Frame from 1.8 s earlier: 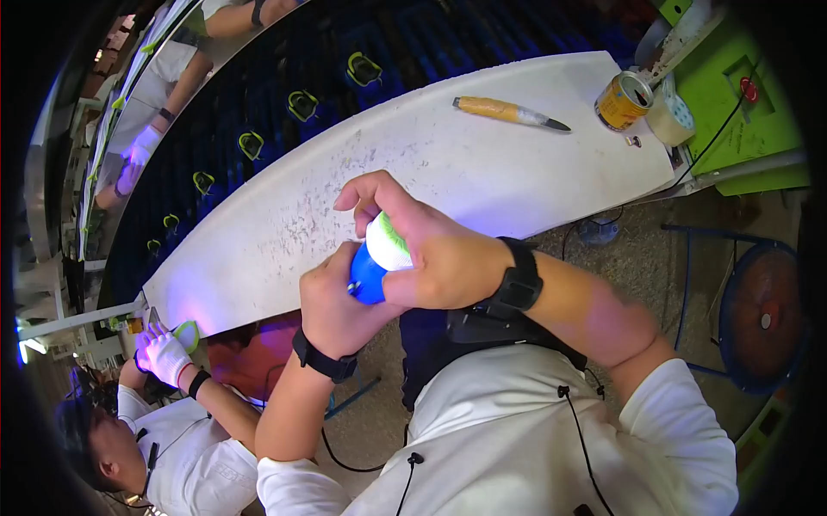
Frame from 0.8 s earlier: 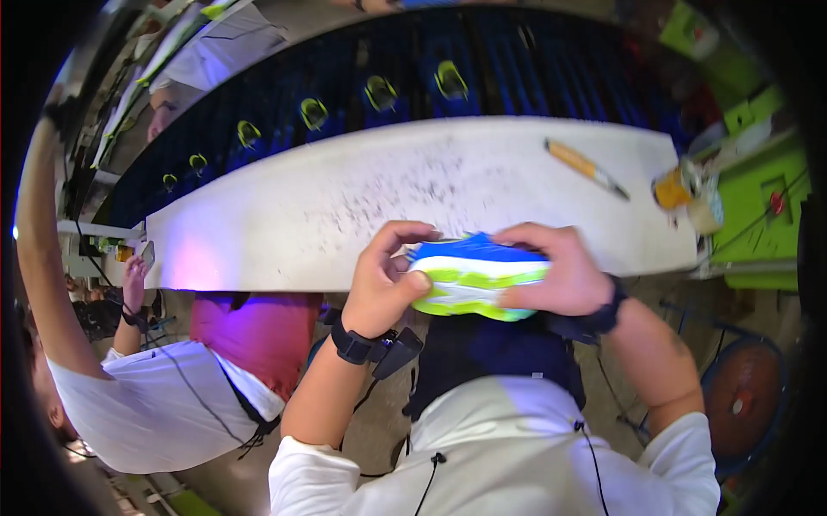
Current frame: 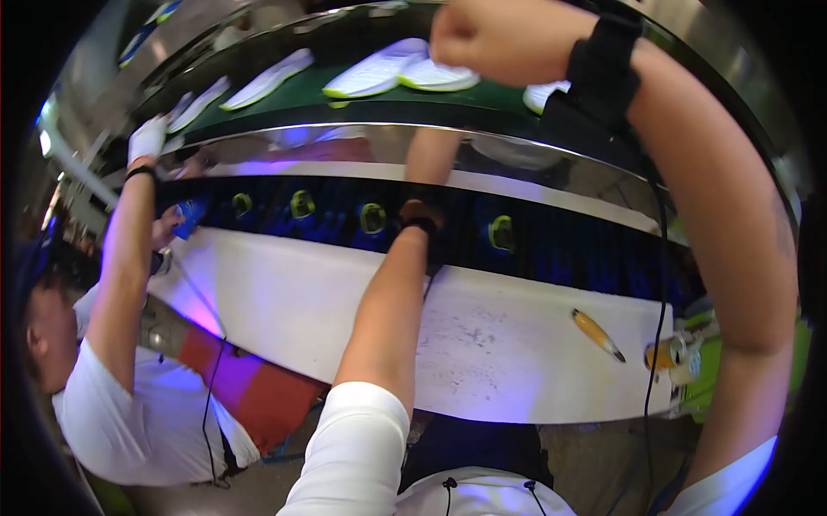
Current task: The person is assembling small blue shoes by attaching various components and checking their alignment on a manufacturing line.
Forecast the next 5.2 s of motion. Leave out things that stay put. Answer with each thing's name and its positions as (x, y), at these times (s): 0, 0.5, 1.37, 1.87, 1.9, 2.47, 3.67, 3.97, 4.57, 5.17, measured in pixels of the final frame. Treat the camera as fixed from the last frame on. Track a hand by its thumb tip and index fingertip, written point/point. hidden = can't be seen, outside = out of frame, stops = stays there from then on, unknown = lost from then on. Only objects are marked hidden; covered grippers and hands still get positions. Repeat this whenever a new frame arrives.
blue laced shoe upper: (416, 219) (506, 301) (518, 402) (521, 426) (521, 427) (502, 446) (546, 418) (550, 411) (480, 436) (480, 438)
white and lime shoe sole: (439, 74) (450, 56) (547, 453) (530, 464) (528, 466) (503, 485) (552, 445) (553, 434) (482, 463) (478, 465)
left hand: (462, 225)/(458, 227) (484, 307)/(506, 274) (522, 418)/(526, 387) (514, 473)/(503, 457) (514, 475)/(503, 458) (496, 490)/(480, 478) (530, 444)/(522, 436) (529, 442)/(530, 426) (485, 490)/(463, 447) (486, 486)/(469, 457)
right hand: (478, 54)/(487, 46) (455, 54)/(469, 49) (562, 438)/(554, 431) (539, 465)/(533, 458) (537, 469)/(534, 458) (506, 495)/(528, 481) (579, 432)/(573, 424) (565, 427)/(580, 403) (486, 467)/(507, 442) (482, 459)/(504, 447)

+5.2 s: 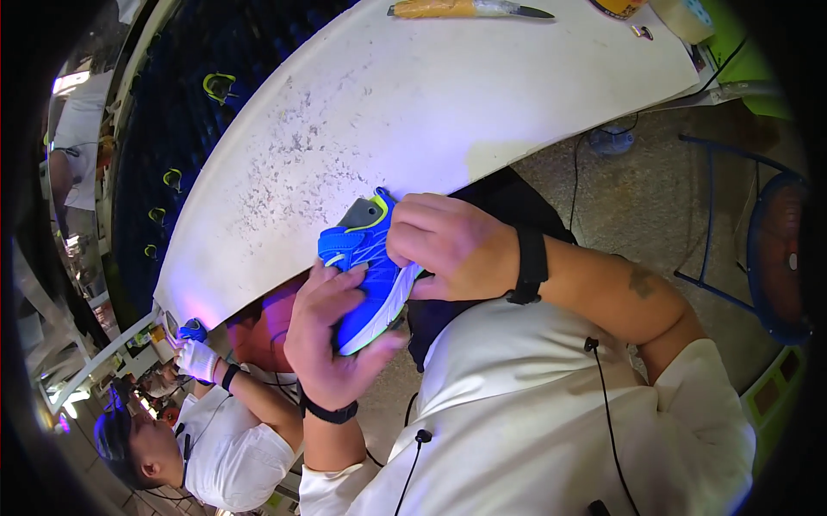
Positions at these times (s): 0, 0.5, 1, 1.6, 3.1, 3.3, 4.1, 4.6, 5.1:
blue laced shoe upper: (366, 268) (332, 265) (314, 213) (319, 257) hidden hidden hidden hidden hidden
white and lime shoe sole: (389, 307) (366, 284) (350, 181) (337, 195) hidden hidden hidden hidden hidden
left hand: (411, 337)/(351, 310) (353, 286)/(318, 285) (383, 229)/(308, 180) (376, 272)/(324, 225) (303, 267)/(302, 249) (315, 255)/(310, 249) unknown
right hand: (405, 289)/(409, 260) (373, 286)/(361, 255) (285, 213)/(292, 167) (337, 252)/(269, 188) unknown

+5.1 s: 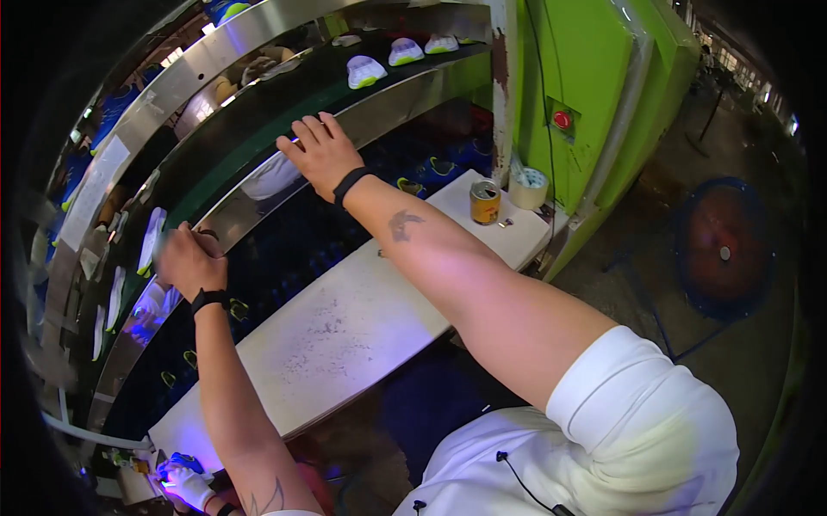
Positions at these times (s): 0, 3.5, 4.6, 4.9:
left hand: (199, 240)/(184, 221) (291, 322)/(299, 318) (288, 305)/(296, 303) (301, 355)/(313, 356)
right hand: (310, 160)/(283, 139) outside/(376, 515) (371, 395)/(365, 391) (387, 442)/(385, 421)

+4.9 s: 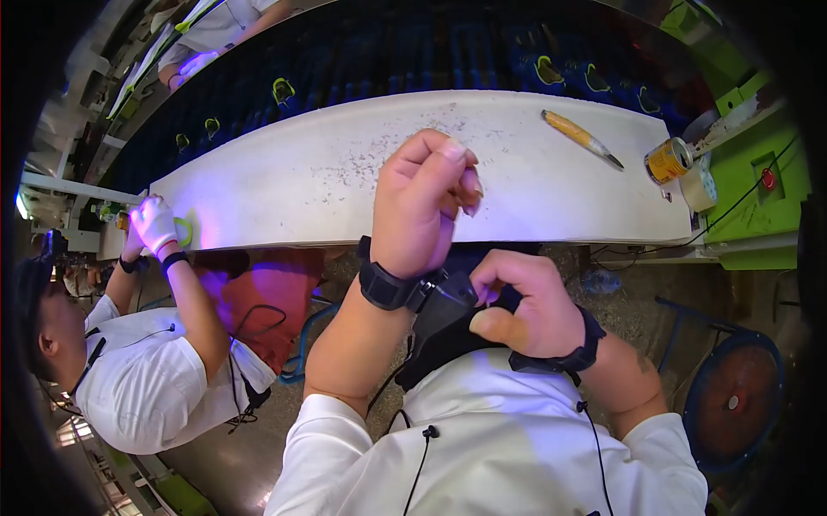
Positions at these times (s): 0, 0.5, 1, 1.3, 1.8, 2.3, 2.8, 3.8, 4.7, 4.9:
left hand: (449, 145)/(460, 158) (433, 226)/(431, 219) (449, 279)/(427, 255) (383, 313)/(405, 275) (334, 376)/(363, 330) (317, 325)/(358, 304) (340, 215)/(377, 223) (413, 169)/(418, 184) (457, 216)/(446, 203) (446, 222)/(435, 192)
right hand: (466, 326)/(475, 296) (441, 354)/(459, 323) (444, 350)/(455, 335) (439, 353)/(441, 308) (445, 355)/(436, 317) (443, 350)/(437, 312) (439, 335)/(447, 285) (460, 284)/(450, 247) (533, 201)/(522, 191) (548, 190)/(538, 182)

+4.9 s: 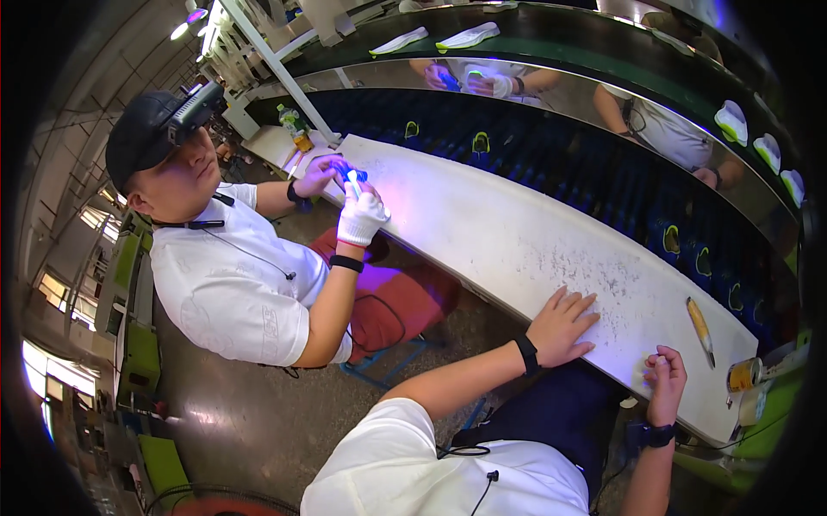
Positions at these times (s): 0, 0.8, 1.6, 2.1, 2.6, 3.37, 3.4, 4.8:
blue laced shoe upper: (703, 263) (703, 263) (703, 263) (703, 263) (703, 263) (703, 263) (703, 263) (602, 339)
left hand: (589, 342)/(597, 316) (593, 340)/(595, 316) (592, 339)/(595, 316) (592, 339)/(594, 316) (592, 341)/(593, 317) (581, 330)/(583, 320) (580, 328)/(582, 320) (594, 381)/(613, 341)
right hand: (663, 358)/(659, 348) (633, 373)/(660, 346) stops

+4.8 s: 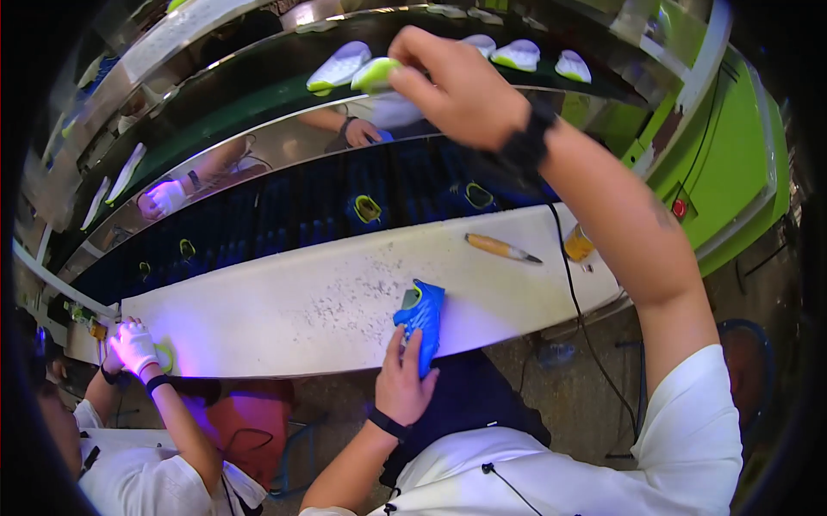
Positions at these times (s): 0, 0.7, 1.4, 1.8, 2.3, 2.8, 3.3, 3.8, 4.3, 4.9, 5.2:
blue laced shoe upper: (423, 322) (467, 332) (468, 352) (480, 351) (478, 347) (481, 344) (502, 332) (475, 343) (486, 335) (462, 347) (475, 341)
white and lime shoe sole: (379, 75) (486, 362) (475, 395) (479, 405) (486, 393) (502, 373) (509, 354) (445, 374) (463, 381) (455, 375) (465, 380)
left hand: (431, 372)/(413, 334) (461, 341)/(447, 315) (469, 407)/(449, 397) (471, 419)/(450, 409) (480, 404)/(460, 400) (492, 387)/(474, 381) (494, 369)/(481, 356) (440, 389)/(408, 362) (478, 396)/(449, 368) (461, 377)/(437, 356) (478, 392)/(450, 363)
right hand: (396, 80)/(399, 73) (485, 349)/(482, 350) (476, 405)/(492, 386) (480, 417)/(499, 398) (495, 397)/(491, 362) (522, 344)/(500, 360) (509, 353)/(524, 331) (462, 382)/(440, 353) (454, 393)/(474, 361) (456, 394)/(471, 369) (459, 396)/(480, 378)

